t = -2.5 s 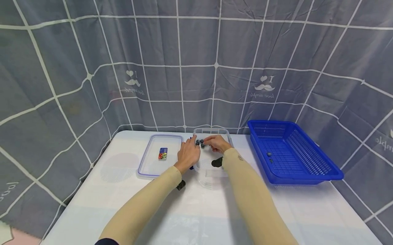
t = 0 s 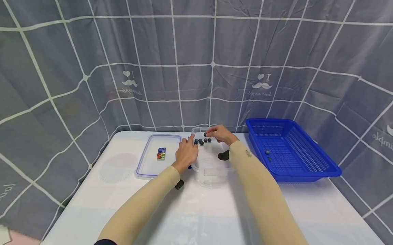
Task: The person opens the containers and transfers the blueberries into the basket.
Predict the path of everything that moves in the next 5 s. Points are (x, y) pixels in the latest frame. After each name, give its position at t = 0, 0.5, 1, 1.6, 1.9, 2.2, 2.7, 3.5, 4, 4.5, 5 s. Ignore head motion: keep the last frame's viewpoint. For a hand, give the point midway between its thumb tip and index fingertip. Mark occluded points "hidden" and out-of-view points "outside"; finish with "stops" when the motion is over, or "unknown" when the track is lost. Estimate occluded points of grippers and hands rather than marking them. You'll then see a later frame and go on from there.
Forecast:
blueberry: (205, 135) (214, 126) (236, 122) (264, 131) (272, 142) (274, 148) (273, 157) stops
right hand: (204, 134) (213, 126) (236, 122) (264, 132) (272, 143) (274, 149) (274, 149) (248, 129) (227, 127) (210, 130) (204, 134)

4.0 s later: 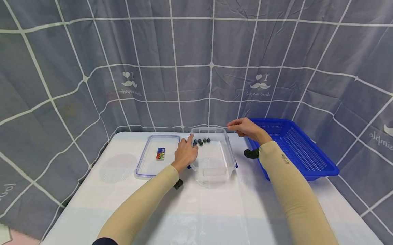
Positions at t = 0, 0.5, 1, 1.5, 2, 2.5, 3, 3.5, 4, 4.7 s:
blueberry: (209, 140) (209, 140) (209, 140) (209, 140) hidden hidden hidden hidden (206, 140) (204, 127)
right hand: (225, 127) (208, 130) (203, 134) (204, 139) (207, 142) (207, 145) (208, 144) (209, 144) (207, 141) (204, 129)

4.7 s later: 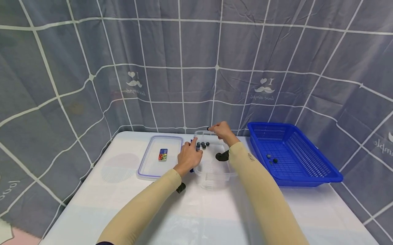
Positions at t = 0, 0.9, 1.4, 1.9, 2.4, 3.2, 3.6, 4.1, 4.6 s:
blueberry: (208, 129) (238, 128) (260, 135) (270, 147) (274, 157) hidden hidden hidden hidden
right hand: (208, 130) (238, 128) (260, 136) (274, 149) (279, 156) (249, 134) (233, 132) (214, 134) (206, 136)

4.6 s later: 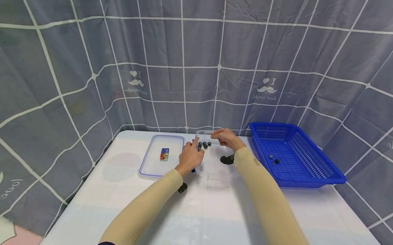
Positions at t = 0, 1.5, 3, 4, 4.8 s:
blueberry: (209, 144) (209, 144) (209, 141) (220, 132) (244, 131)
right hand: (209, 136) (208, 144) (207, 141) (218, 131) (242, 131)

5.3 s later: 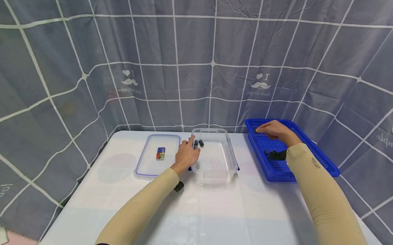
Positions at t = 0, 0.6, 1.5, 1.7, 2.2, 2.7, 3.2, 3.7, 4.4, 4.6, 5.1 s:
blueberry: (255, 131) (269, 145) hidden hidden hidden hidden (269, 157) stops
right hand: (255, 130) (269, 144) (261, 138) (255, 134) (237, 129) (218, 131) (204, 134) (200, 139) (201, 143) stops

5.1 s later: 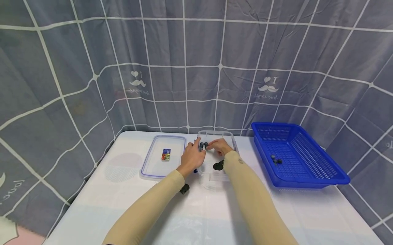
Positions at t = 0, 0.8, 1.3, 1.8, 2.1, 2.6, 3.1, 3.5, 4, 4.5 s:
blueberry: (206, 147) (207, 146) (207, 144) (211, 136) (214, 132) (226, 131) (246, 132) (263, 137) (273, 148) (276, 156)
right hand: (205, 147) (206, 147) (207, 143) (210, 135) (213, 131) (225, 130) (246, 131) (262, 136) (274, 148) (276, 156)

